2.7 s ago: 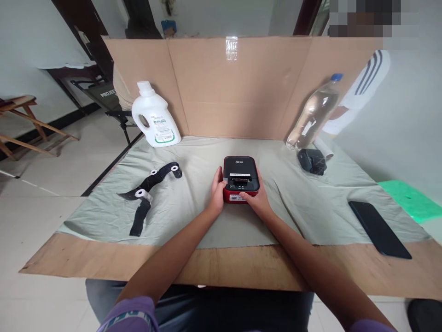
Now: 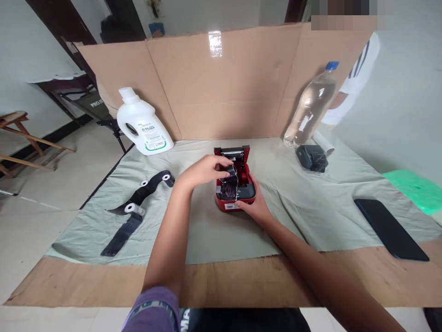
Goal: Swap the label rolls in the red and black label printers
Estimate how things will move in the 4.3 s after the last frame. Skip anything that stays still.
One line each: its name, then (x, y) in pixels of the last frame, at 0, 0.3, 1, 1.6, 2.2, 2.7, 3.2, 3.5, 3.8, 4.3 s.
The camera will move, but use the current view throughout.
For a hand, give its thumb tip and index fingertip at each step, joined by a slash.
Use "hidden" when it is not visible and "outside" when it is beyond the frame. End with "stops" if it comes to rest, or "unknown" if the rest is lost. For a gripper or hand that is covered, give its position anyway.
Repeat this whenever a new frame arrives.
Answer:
black label roll with thin core: (228, 177) (153, 141) (141, 203) (151, 204) stops
black label roll with white core: (145, 187) (145, 187) (145, 187) (137, 171) (220, 177) (233, 176) (232, 177) (232, 184) (232, 186) hidden
left hand: (228, 176)/(231, 166) (154, 141)/(148, 141) (154, 203)/(150, 199) (148, 172)/(144, 164) (220, 178)/(210, 163) (228, 216)/(245, 202) (224, 208)/(238, 196) (223, 209)/(239, 196) (223, 209)/(241, 197) (227, 211)/(245, 199)
right hand: (234, 202)/(248, 172) (234, 201)/(247, 171) (235, 200)/(248, 172) (243, 194)/(258, 167) (227, 179)/(224, 179) (241, 176)/(238, 177) (238, 177)/(235, 176) (240, 175)/(240, 180) (247, 157)/(244, 145) (251, 169)/(250, 163)

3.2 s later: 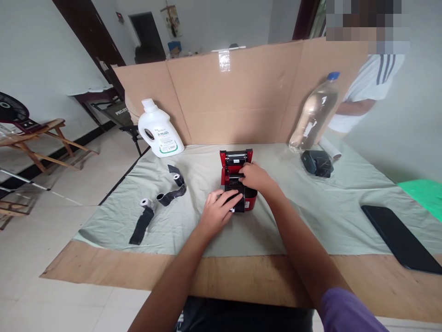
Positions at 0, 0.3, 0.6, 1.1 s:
right hand: (241, 178)/(239, 178) (243, 176)/(243, 181) (250, 159)/(248, 148) (254, 170)/(253, 165)

